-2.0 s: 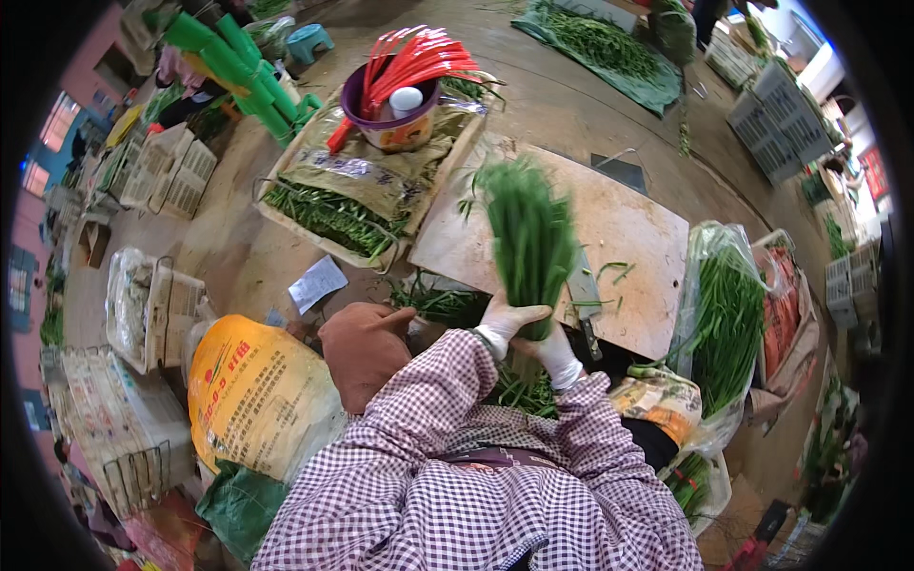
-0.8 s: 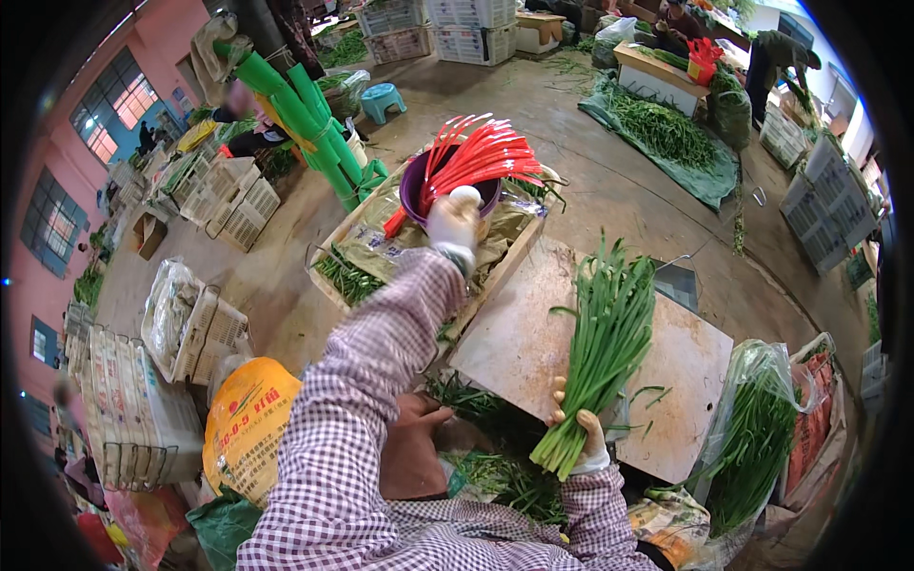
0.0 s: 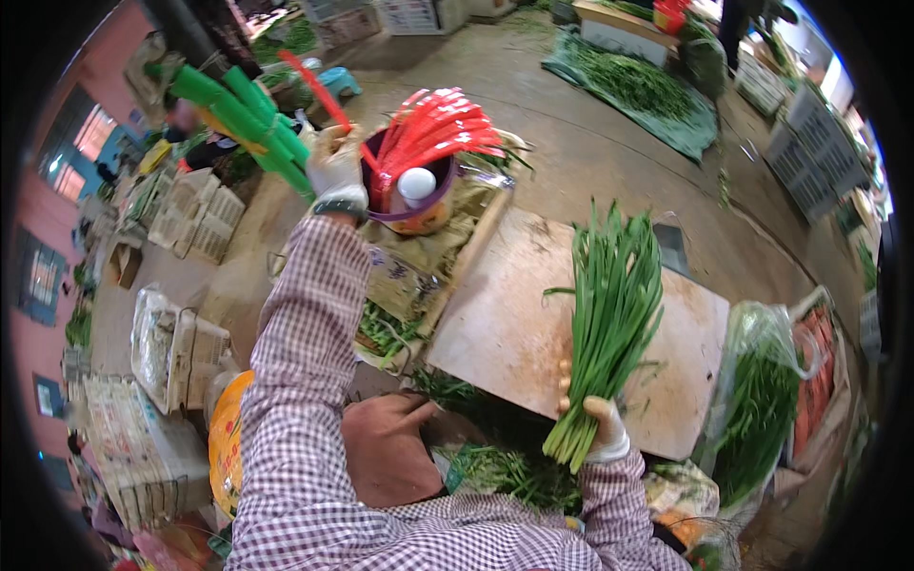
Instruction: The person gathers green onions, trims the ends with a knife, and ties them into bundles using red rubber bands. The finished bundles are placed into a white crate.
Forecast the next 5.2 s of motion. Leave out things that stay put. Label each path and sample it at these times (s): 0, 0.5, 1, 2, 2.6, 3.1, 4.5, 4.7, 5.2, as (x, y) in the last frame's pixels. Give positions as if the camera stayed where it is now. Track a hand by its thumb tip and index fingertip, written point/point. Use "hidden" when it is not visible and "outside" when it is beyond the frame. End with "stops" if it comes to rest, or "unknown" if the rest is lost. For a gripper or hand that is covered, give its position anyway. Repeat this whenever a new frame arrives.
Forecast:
bunch of green onions: (607, 328) (627, 232) (584, 244) (495, 301) (494, 294) (495, 290) (496, 264) (487, 296) (502, 308)
red tie strip: (328, 103) (546, 314) (536, 334) (538, 342) (542, 334) (554, 335) (561, 327) (569, 298) (572, 301)
left hand: (353, 134)/(348, 134) (529, 350)/(527, 345) (519, 373)/(520, 366) (479, 371)/(473, 371) (491, 367)/(484, 361) (531, 368)/(521, 349) (533, 362)/(529, 355) (530, 360)/(525, 354) (511, 353)/(510, 351)
right hand: (589, 400)/(573, 368) (591, 340)/(603, 311) (620, 287)/(623, 284) (554, 324)/(554, 315) (558, 319)/(559, 307) (561, 314)/(561, 311) (575, 314)/(576, 296) (554, 335)/(556, 310) (572, 361)/(576, 335)

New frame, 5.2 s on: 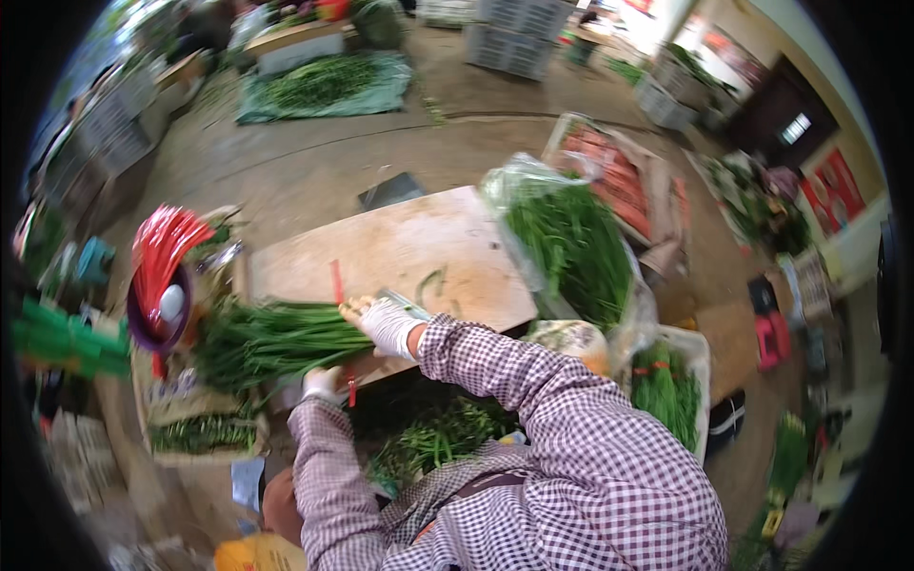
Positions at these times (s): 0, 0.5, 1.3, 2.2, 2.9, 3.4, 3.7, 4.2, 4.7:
thick bunch of green onions: hidden hidden (556, 281) (521, 305) (529, 292) (548, 290) (545, 292) (568, 282) (568, 306)
left hand: (341, 365)/(341, 364) (334, 347)/(340, 342) (586, 321)/(578, 309) (575, 328)/(559, 326) (579, 313)/(571, 314) (575, 302)/(574, 305) (552, 300)/(558, 303) (561, 300)/(568, 304) (559, 314)/(571, 311)
right hand: (369, 335)/(353, 314) (601, 287)/(604, 283) (587, 297)/(615, 261) (568, 315)/(571, 294) (593, 307)/(589, 305) (615, 310)/(610, 305) (596, 302)/(589, 303) (618, 312)/(589, 316) (612, 362)/(606, 320)

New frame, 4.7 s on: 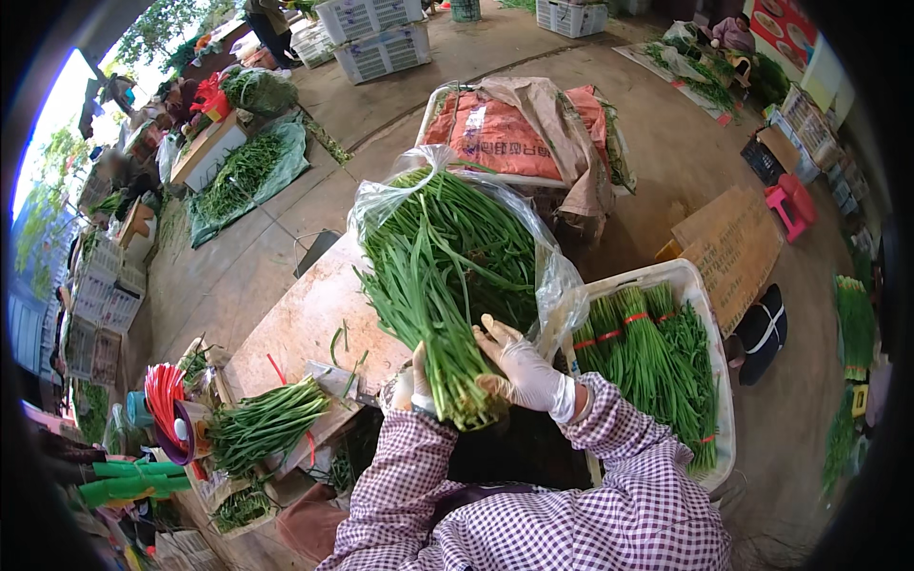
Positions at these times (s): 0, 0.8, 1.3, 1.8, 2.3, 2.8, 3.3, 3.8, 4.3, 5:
thick bunch of green onions: (433, 328) (396, 392) (364, 406) (363, 400) (345, 426) (303, 448) (275, 482) (255, 558) (256, 513) (250, 492)
single green onion stalk: hidden hidden hidden hidden hidden (401, 420) (300, 430) (270, 362) stops
left hand: (417, 345)/(444, 329) (371, 417)/(420, 398) (363, 443)/(404, 409) (367, 417)/(398, 388) (339, 450)/(381, 408) (307, 472)/(325, 430) (282, 510)/(287, 459) (279, 542)/(268, 508) (268, 519)/(257, 494) (254, 500)/(245, 470)
right hand: (476, 383)/(482, 327) (446, 249)/(432, 245) (551, 154)/(549, 156) (450, 403)/(449, 404) (439, 441)/(437, 434) (479, 458)/(470, 447) (346, 415)/(344, 414) (315, 370)/(314, 365) (317, 497)/(313, 488) (459, 439)/(464, 433)

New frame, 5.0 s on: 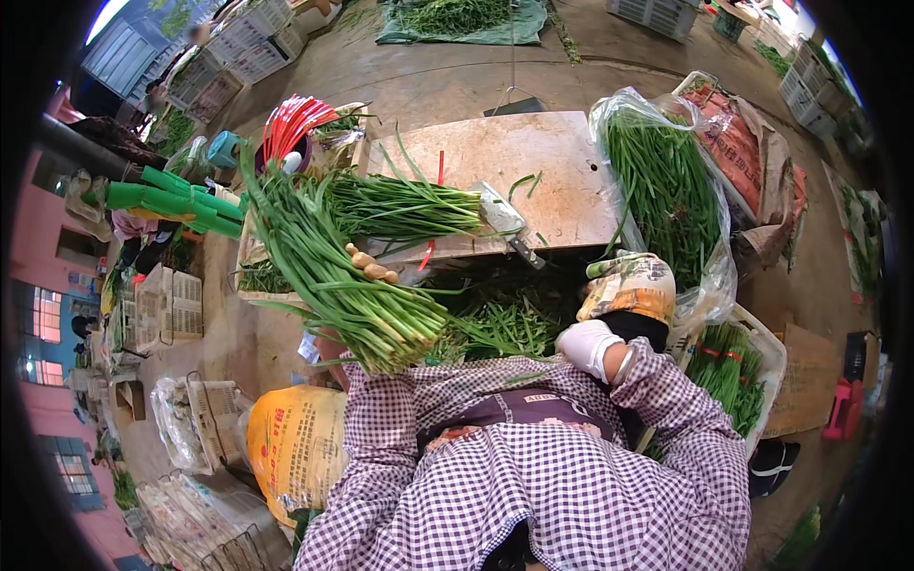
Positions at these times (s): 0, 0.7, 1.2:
left hand: (331, 283)/(351, 245) (340, 308)/(362, 242) (318, 266)/(341, 227)
right hand: (565, 354)/(570, 353) (444, 321)/(444, 320) (538, 348)/(537, 347)

